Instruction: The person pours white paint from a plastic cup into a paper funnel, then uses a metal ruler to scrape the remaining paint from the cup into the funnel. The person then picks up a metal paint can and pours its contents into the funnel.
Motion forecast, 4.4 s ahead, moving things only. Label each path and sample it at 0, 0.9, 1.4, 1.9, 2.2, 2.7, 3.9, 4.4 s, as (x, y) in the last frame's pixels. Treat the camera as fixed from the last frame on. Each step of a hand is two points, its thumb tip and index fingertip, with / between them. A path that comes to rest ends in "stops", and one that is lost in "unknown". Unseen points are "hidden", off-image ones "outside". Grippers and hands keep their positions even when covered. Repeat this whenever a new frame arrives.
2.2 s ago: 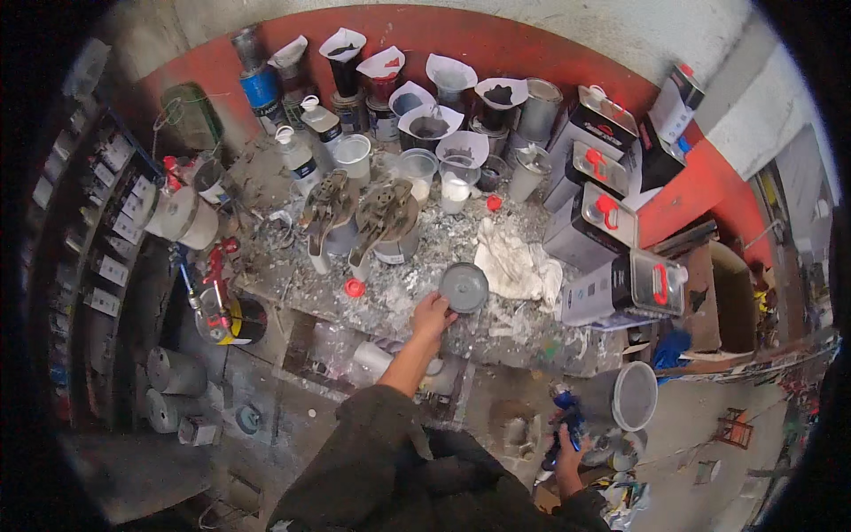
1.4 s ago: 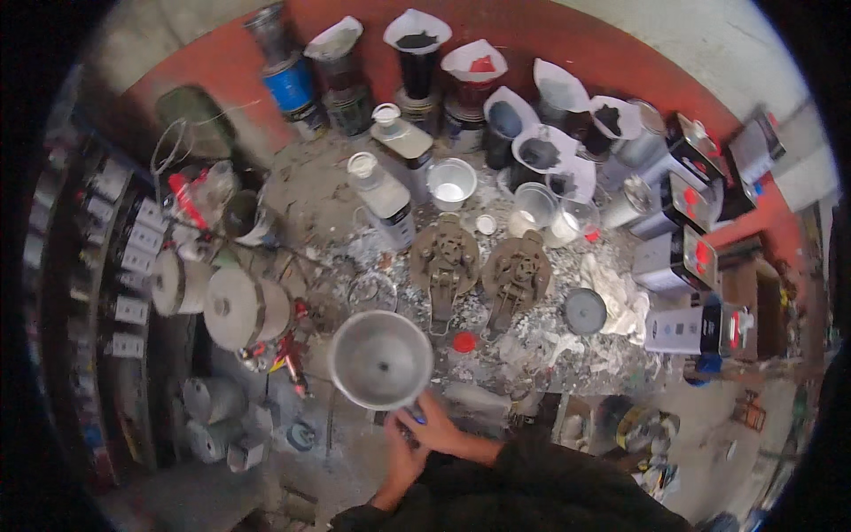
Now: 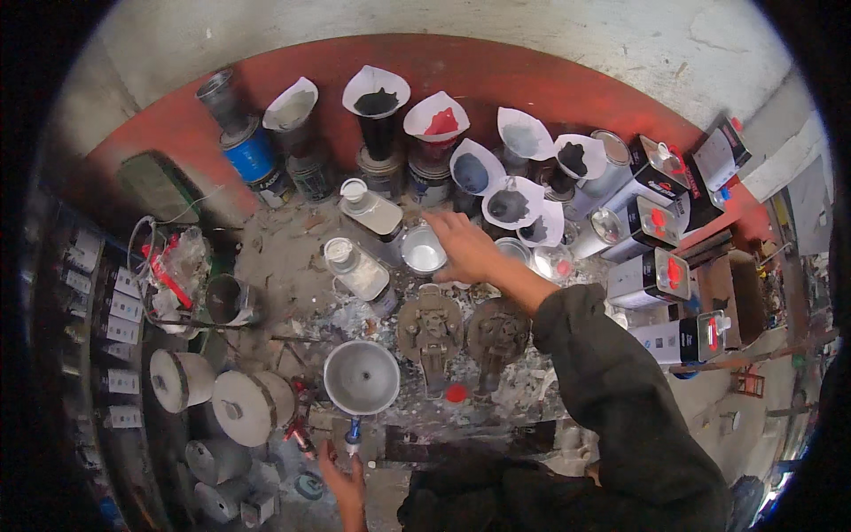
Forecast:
white plastic paint cup: (424, 249) (557, 318) (499, 438) (453, 466) (468, 440) (533, 381) (550, 371) (562, 376)
clear plastic mixing cup: (551, 265) (551, 265) (551, 265) (529, 265) (569, 308) (615, 380) (648, 378) (655, 405)
left hand: (355, 459)/(324, 442) (463, 456)/(451, 438) (519, 457)/(498, 425) (487, 473)/(460, 453) (499, 456)/(474, 438) (542, 411)/(521, 372) (552, 402)/(534, 361) (569, 403)/(548, 360)
right hand: (439, 276)/(426, 212) (568, 364)/(569, 246) (559, 384)/(552, 321) (510, 281)/(526, 252) (551, 331)/(561, 286) (612, 391)/(615, 346) (649, 367)/(628, 364) (661, 393)/(630, 402)

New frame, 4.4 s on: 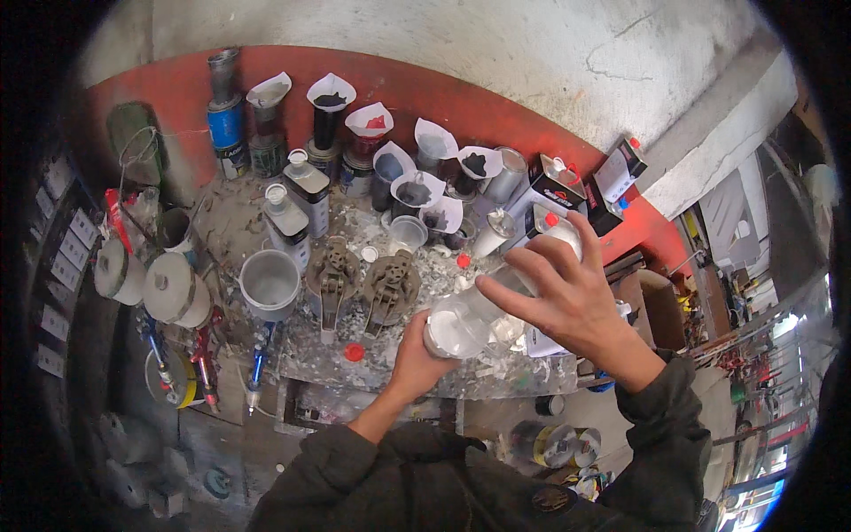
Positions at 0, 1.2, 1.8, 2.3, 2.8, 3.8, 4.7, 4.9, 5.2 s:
white plastic paint cup: (452, 332) (447, 359) (435, 357) (438, 341) (443, 337) (455, 321) (486, 317) (489, 319) (477, 323)
clear plastic mixing cup: (512, 286) (496, 344) (486, 348) (459, 354) (454, 354) (436, 351) (445, 350) stops
left hand: (459, 359)/(437, 313) (437, 397)/(413, 356) (420, 398)/(395, 363) (398, 377)/(380, 338) (377, 361)/(385, 319) (391, 328)/(432, 300) (436, 322)/(482, 315) (445, 325)/(480, 315) (424, 328)/(472, 309)
right hand: (525, 292)/(485, 279) (468, 381)/(478, 319) (460, 379)/(470, 326) (444, 383)/(449, 334) (437, 381)/(445, 332) (417, 379)/(430, 326) (424, 373)/(446, 317) stops

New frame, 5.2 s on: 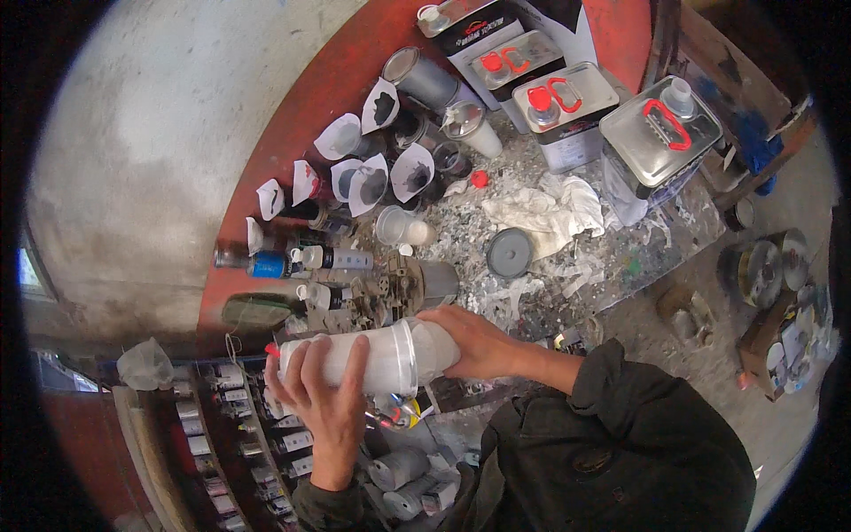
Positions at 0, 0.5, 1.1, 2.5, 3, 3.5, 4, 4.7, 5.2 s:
white plastic paint cup: (352, 362) (385, 368) (425, 352) (442, 225) stops
clear plastic mixing cup: (436, 347) (448, 354) (494, 338) (565, 288) (514, 334) (450, 385) (433, 400) (424, 399) (432, 375)
metal mixing ruler: hidden hidden hidden hidden hidden (298, 364) (276, 356) (267, 334) (273, 278)
left hand: (347, 371)/(360, 341) (398, 381)/(362, 353) (470, 364)/(441, 347) (516, 292)/(478, 276) (538, 341)/(504, 318) (480, 378)/(453, 363) (443, 401)/(421, 394) (432, 402)/(411, 392) (448, 386)/(421, 360)
right hand: (442, 370)/(418, 317) (465, 373)/(438, 321) (499, 363)/(484, 310) (548, 324)/(549, 268) (496, 365)/(491, 309) (452, 409)/(417, 364) (287, 326)/(300, 314) (264, 288)/(277, 285) (361, 324)/(356, 290)

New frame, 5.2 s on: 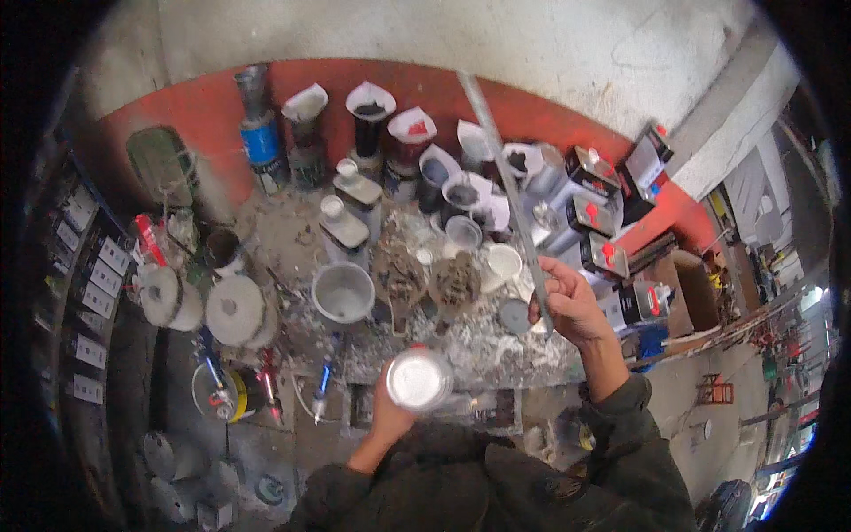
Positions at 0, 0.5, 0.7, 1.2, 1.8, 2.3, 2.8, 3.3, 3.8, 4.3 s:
clear plastic mixing cup: (419, 380) (490, 369) (497, 369) (502, 378) (513, 381) (510, 378) (513, 375) (507, 375) (510, 377) (515, 386)
metal mixing ruler: (508, 193) (636, 288) (626, 304) (625, 348) (619, 369) (618, 367) (612, 368) (597, 376) (597, 377) (600, 367)
left hand: (434, 396)/(412, 360) (504, 389)/(482, 351) (510, 389)/(488, 351) (508, 396)/(492, 358) (516, 398)/(502, 360) (512, 391)/(497, 352) (521, 394)/(506, 355) (507, 391)/(498, 353) (514, 389)/(499, 354) (520, 402)/(510, 362)
right hand: (546, 293)/(532, 266) (575, 335)/(571, 330) (555, 353)/(555, 340) (577, 372)/(572, 361) (571, 380)/(567, 366) (571, 371)/(567, 354) (568, 377)/(559, 355) (557, 380)/(549, 359) (555, 380)/(551, 355) (557, 374)/(554, 352)

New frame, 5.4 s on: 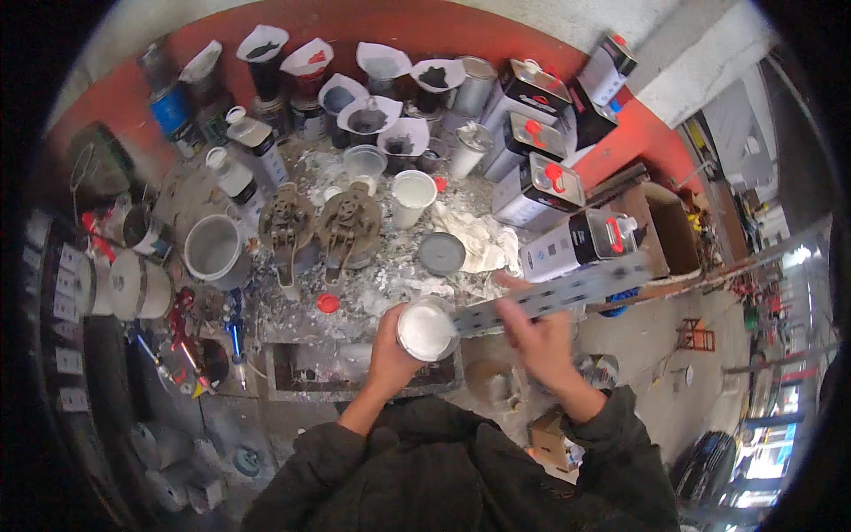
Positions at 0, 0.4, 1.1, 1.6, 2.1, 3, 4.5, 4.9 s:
clear plastic mixing cup: (427, 329) (424, 325) (365, 393) (277, 444) (241, 436) (221, 425) (235, 455) (244, 470)
metal mixing ruler: (552, 297) (578, 305) (275, 319) (180, 407) (142, 380) (119, 367) (164, 427) (172, 443)
white paper funnel: hidden hidden hidden hidden hidden (363, 351) (213, 205) (222, 232)
left hand: (438, 350)/(413, 304) (433, 345)/(405, 300) (395, 395)/(368, 361) (316, 447)/(272, 415) (279, 449)/(236, 398) (258, 438)/(218, 388) (266, 456)/(227, 434) (276, 467)/(237, 447)
right hand: (503, 306)/(500, 279) (577, 302)/(578, 260) (402, 333)/(387, 309) (402, 406)/(400, 386) (392, 413)/(391, 408) (368, 352)/(372, 359) (264, 257)/(238, 248) (273, 254)/(254, 247)

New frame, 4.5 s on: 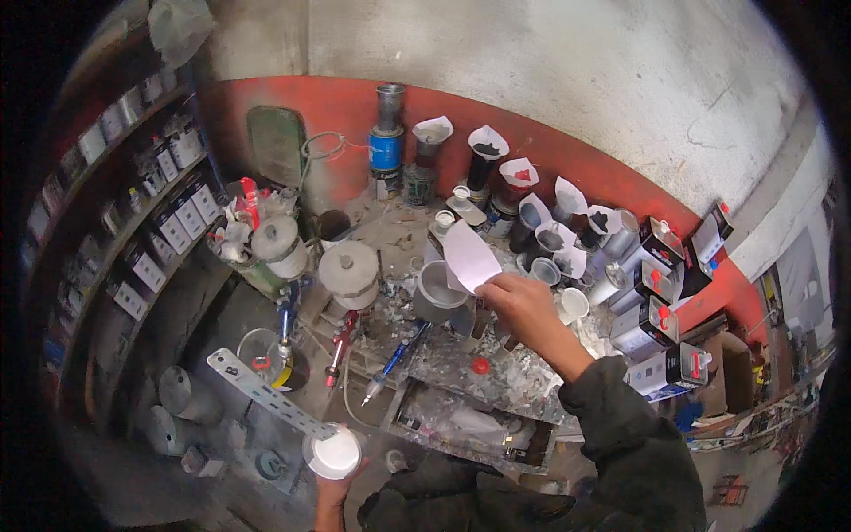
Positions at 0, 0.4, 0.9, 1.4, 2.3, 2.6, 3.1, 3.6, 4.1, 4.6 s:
clear plastic mixing cup: (334, 451) (333, 467) (401, 425) (440, 341) (379, 306) (382, 304) (392, 295) (388, 288) (389, 286) (394, 279)
metal mixing ruler: (270, 395) (268, 412) (345, 341) (497, 195) (558, 200) (557, 206) (567, 214) stops
white paper funnel: (469, 257) (447, 277) (441, 283) stops
left hand: (366, 464)/(337, 431) (370, 477)/(338, 445) (431, 441)/(403, 409) (468, 368)/(432, 319) (413, 327)/(380, 302) (413, 327)/(382, 302) (411, 314)/(378, 289) (397, 309)/(369, 280) (396, 311)/(369, 268) (397, 307)/(380, 259)
right hand: (493, 308)/(480, 294) (483, 310)/(471, 299) (470, 350)/(456, 322) (482, 260)/(476, 249) (535, 211)/(523, 203) (535, 212)/(524, 203) (559, 213)/(550, 209) stops

